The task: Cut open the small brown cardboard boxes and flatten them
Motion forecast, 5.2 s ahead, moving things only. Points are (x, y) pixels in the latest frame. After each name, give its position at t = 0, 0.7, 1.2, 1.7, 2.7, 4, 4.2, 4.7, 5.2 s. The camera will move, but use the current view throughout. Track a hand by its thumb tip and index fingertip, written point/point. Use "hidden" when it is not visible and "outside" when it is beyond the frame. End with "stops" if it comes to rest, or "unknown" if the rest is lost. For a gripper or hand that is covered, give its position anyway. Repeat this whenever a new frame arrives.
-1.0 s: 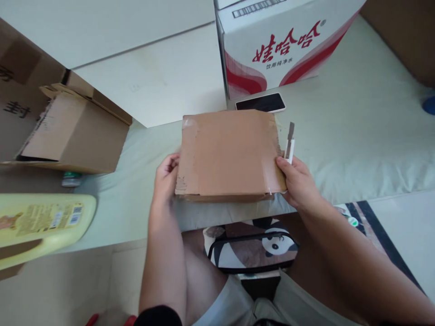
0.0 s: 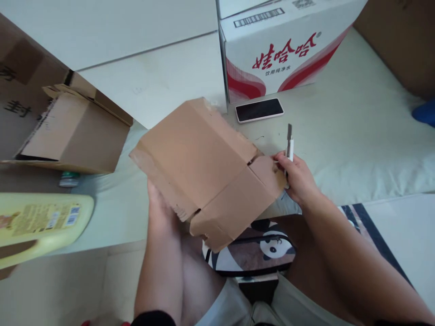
small brown cardboard box: (207, 172) (215, 142) (347, 136) (218, 12) stops
small brown cardboard box: (76, 132) (76, 132) (76, 132) (76, 132) (72, 148) (176, 206) (180, 203) (179, 194) (176, 163)
white utility knife: (290, 149) (280, 174) (374, 120) outside (28, 166) (218, 224) (215, 222) (225, 187) (218, 223)
left hand: (156, 158)/(171, 160) (170, 158)/(167, 153) (169, 156)/(178, 159) (160, 157)/(169, 160) (89, 198)/(90, 202) (38, 210)/(94, 201) (71, 193)/(97, 181) (116, 182)/(128, 174) unknown
right hand: (275, 154)/(276, 162) (266, 169)/(271, 173) (382, 178)/(412, 174) outside (42, 170)/(35, 164) (198, 240)/(212, 199) (199, 222)/(196, 195) (208, 189)/(204, 190) (201, 214)/(185, 203)

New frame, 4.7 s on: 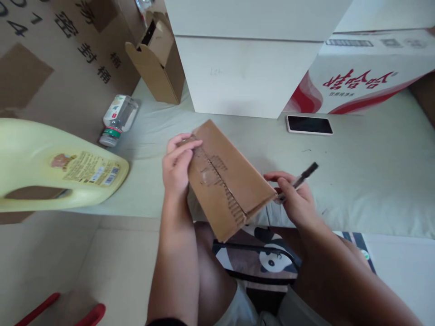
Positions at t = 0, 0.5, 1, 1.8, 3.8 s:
small brown cardboard box: (226, 179) (248, 147) (252, 161) (246, 153) (231, 152)
white utility knife: (298, 182) (334, 209) (312, 214) (354, 213) (291, 184)
right hand: (277, 180)/(265, 181) (297, 199)/(282, 185) (285, 206)/(270, 205) (355, 217)/(322, 185) (276, 177)/(275, 168)

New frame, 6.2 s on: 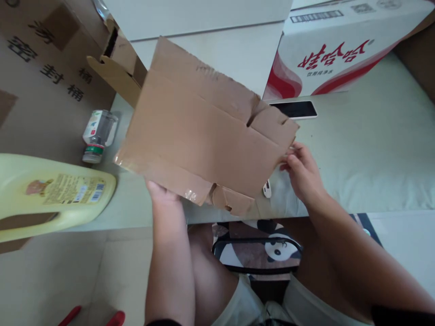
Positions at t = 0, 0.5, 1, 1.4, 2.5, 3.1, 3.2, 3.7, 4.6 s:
small brown cardboard box: (204, 131) (275, 147) hidden hidden hidden hidden hidden hidden hidden
small brown cardboard box: (121, 69) (121, 69) (121, 69) (121, 69) (134, 144) (211, 176) (213, 174) (218, 168) (216, 157)
left hand: (152, 153)/(166, 154) (175, 146)/(181, 150) (185, 145)/(190, 147) (173, 148)/(178, 149) (101, 179)/(111, 179) (141, 161)/(161, 155) (134, 160)/(154, 158) (146, 156)/(155, 159) unknown
right hand: (287, 155)/(284, 152) (340, 171)/(341, 189) unknown

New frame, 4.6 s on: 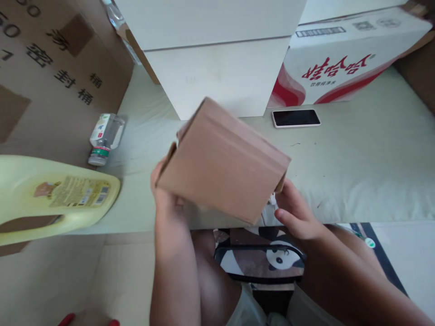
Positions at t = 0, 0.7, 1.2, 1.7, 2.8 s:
small brown cardboard box: (224, 163) (229, 190) stops
white utility knife: (273, 198) (273, 198) (268, 175) (343, 194) (314, 219)
right hand: (275, 214)/(265, 175) (267, 217)/(255, 209) (269, 188)/(266, 172) (342, 220)/(351, 206) (293, 211)/(271, 216)

